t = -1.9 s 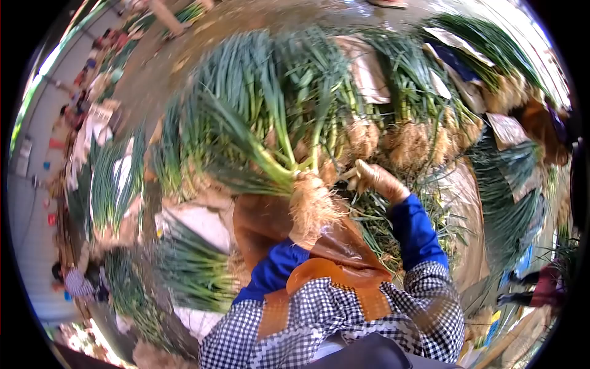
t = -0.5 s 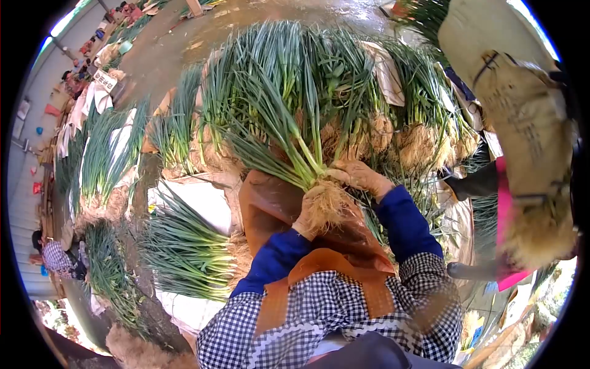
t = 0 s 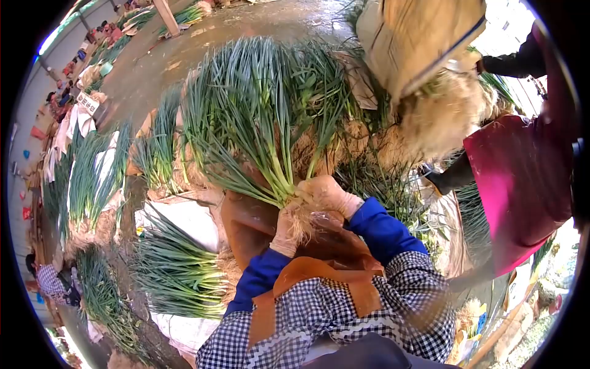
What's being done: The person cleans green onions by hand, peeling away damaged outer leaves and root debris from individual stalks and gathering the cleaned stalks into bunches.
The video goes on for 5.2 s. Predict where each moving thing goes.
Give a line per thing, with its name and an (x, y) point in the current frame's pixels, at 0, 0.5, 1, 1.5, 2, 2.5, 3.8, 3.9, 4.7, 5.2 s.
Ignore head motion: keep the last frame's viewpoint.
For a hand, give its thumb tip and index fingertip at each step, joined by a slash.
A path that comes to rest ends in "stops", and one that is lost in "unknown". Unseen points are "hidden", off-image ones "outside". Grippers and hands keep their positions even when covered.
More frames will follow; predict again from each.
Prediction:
bunch of green onions: (275, 175) (265, 176) (271, 174) (281, 165) (289, 164) (285, 169) (291, 174) (289, 177) (293, 175) (295, 169)
left hand: (297, 201)/(305, 195) (290, 197)/(294, 188) (290, 195)/(297, 189) (304, 190)/(307, 182) (314, 189)/(319, 184) (314, 194)/(318, 186) (324, 201)/(332, 193) (327, 203)/(331, 195) (324, 204)/(331, 195) (317, 195)/(325, 185)
right hand: (300, 194)/(305, 193) (301, 182)/(294, 163) (302, 183)/(299, 182) (319, 175)/(314, 166) (327, 180)/(316, 178) (337, 173)/(333, 175) (324, 186)/(315, 180) (331, 175)/(323, 169) (347, 188)/(350, 187) (350, 226)/(355, 227)

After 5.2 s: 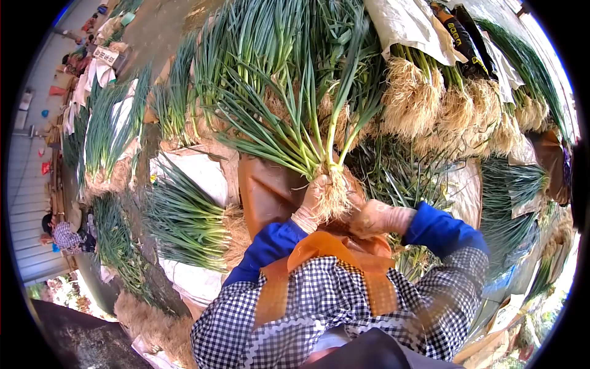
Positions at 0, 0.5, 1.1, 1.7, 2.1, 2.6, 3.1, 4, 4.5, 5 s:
bunch of green onions: (309, 143) (307, 146) (305, 147) (303, 148) (302, 149) (302, 148) (301, 146) (312, 134) (306, 151) (213, 148)
left hand: (329, 179)/(341, 168) (334, 181)/(344, 175) (328, 171)/(338, 168) (328, 172)/(337, 169) (325, 169)/(333, 167) (325, 168)/(333, 166) (322, 169)/(333, 166) (334, 174)/(337, 174) (333, 188)/(341, 181) (210, 178)/(230, 153)
right hand: (359, 220)/(365, 220) (335, 177)/(337, 170) (338, 193)/(338, 184) (341, 197)/(342, 191) (336, 193)/(339, 192) (337, 196)/(337, 188) (335, 187)/(331, 180) (341, 156)/(334, 148) (333, 149)/(327, 143) (351, 200)/(349, 206)

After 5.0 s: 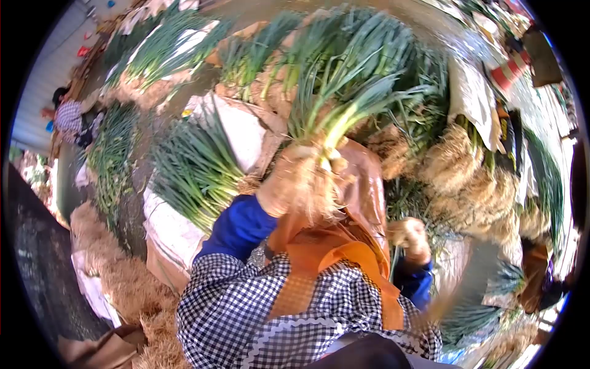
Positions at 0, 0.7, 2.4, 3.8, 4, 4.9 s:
bunch of green onions: (330, 125) (157, 160) hidden hidden hidden hidden
bunch of green onions: hidden hidden (487, 131) (436, 167) (440, 170) (417, 119)
left hand: (318, 151)/(338, 138) (188, 175)/(187, 168) (384, 149)/(385, 142) (411, 202)/(411, 203) (415, 203)/(421, 206) (410, 163)/(416, 161)
right hand: (402, 228)/(395, 232) (425, 205)/(417, 211) (468, 158)/(467, 158) (422, 211)/(422, 219) (425, 239)/(428, 247) (453, 205)/(454, 214)

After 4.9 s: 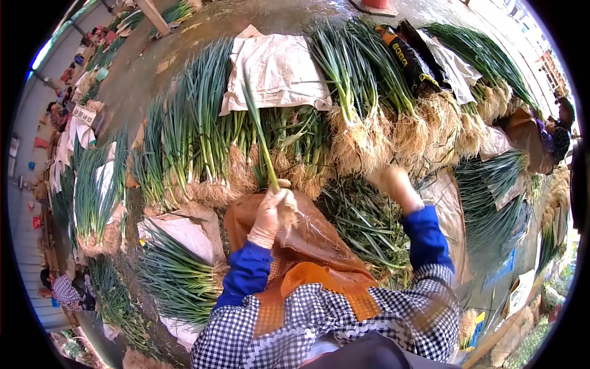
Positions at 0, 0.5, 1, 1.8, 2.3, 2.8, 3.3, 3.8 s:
bunch of green onions: (263, 148) (281, 167) (304, 176) (303, 163) (312, 168) (311, 175) stops
left hand: (283, 189)/(289, 183) (339, 207)/(344, 204) (324, 217)/(330, 216) (343, 212)/(341, 207) (339, 213)/(339, 202) (337, 214)/(335, 211) (332, 211)/(333, 207) (333, 209)/(336, 210)
right hand: (374, 177)/(384, 182) (333, 171)/(340, 175) (356, 203)/(358, 200) (349, 187)/(352, 185) (343, 189)/(347, 192) (356, 199)/(358, 201) (366, 236)/(372, 238) (353, 188)/(350, 194)

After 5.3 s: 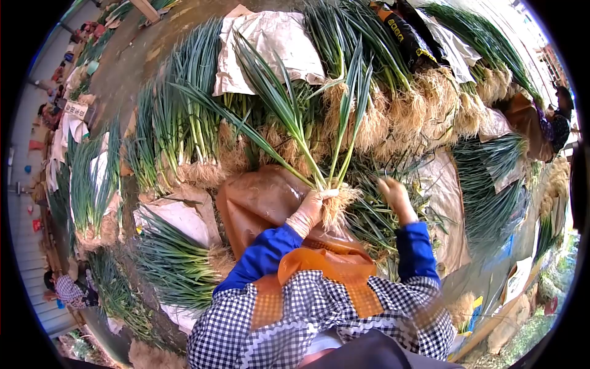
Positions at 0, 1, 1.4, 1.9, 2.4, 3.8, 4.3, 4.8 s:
bunch of green onions: (307, 152) (287, 160) (287, 161) (288, 159) (289, 157) (293, 158) (301, 164) (293, 157)
left hand: (335, 189)/(339, 182) (353, 203)/(355, 198) (341, 193)/(342, 187) (349, 195)/(348, 186) (340, 188)/(343, 185) (344, 194)/(344, 187) (345, 203)/(343, 200) (344, 193)/(341, 185)
right hand: (381, 182)/(381, 182) (358, 157)/(357, 160) (389, 215)/(394, 218) (355, 148)/(358, 152) (376, 224)/(385, 220) (368, 196)/(368, 192) (347, 226)/(356, 230) (358, 191)/(363, 181)

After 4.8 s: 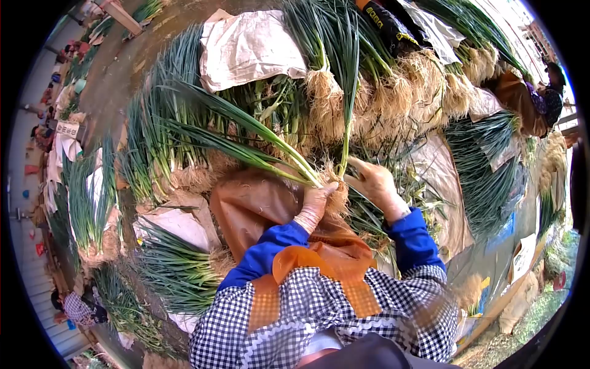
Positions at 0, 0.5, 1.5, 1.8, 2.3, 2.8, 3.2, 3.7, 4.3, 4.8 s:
bunch of green onions: (281, 152) (281, 154) (260, 149) (237, 132) (274, 153) (280, 153) (274, 154) (256, 142) (280, 154) (281, 151)
left hand: (336, 184)/(332, 176) (331, 182)/(331, 175) (325, 182)/(333, 168) (287, 164)/(290, 156) (334, 183)/(338, 176) (325, 183)/(335, 176) (319, 183)/(326, 177) (291, 187)/(300, 163) (334, 186)/(337, 178) (330, 182)/(331, 173)
right hand: (350, 180)/(354, 169) (367, 199)/(366, 196) (324, 141)/(330, 134) (388, 80)/(392, 81) (333, 154)/(339, 163) (338, 141)/(322, 147) (353, 189)/(360, 189) (357, 84)/(358, 86) (337, 163)/(346, 171) (367, 163)/(364, 168)

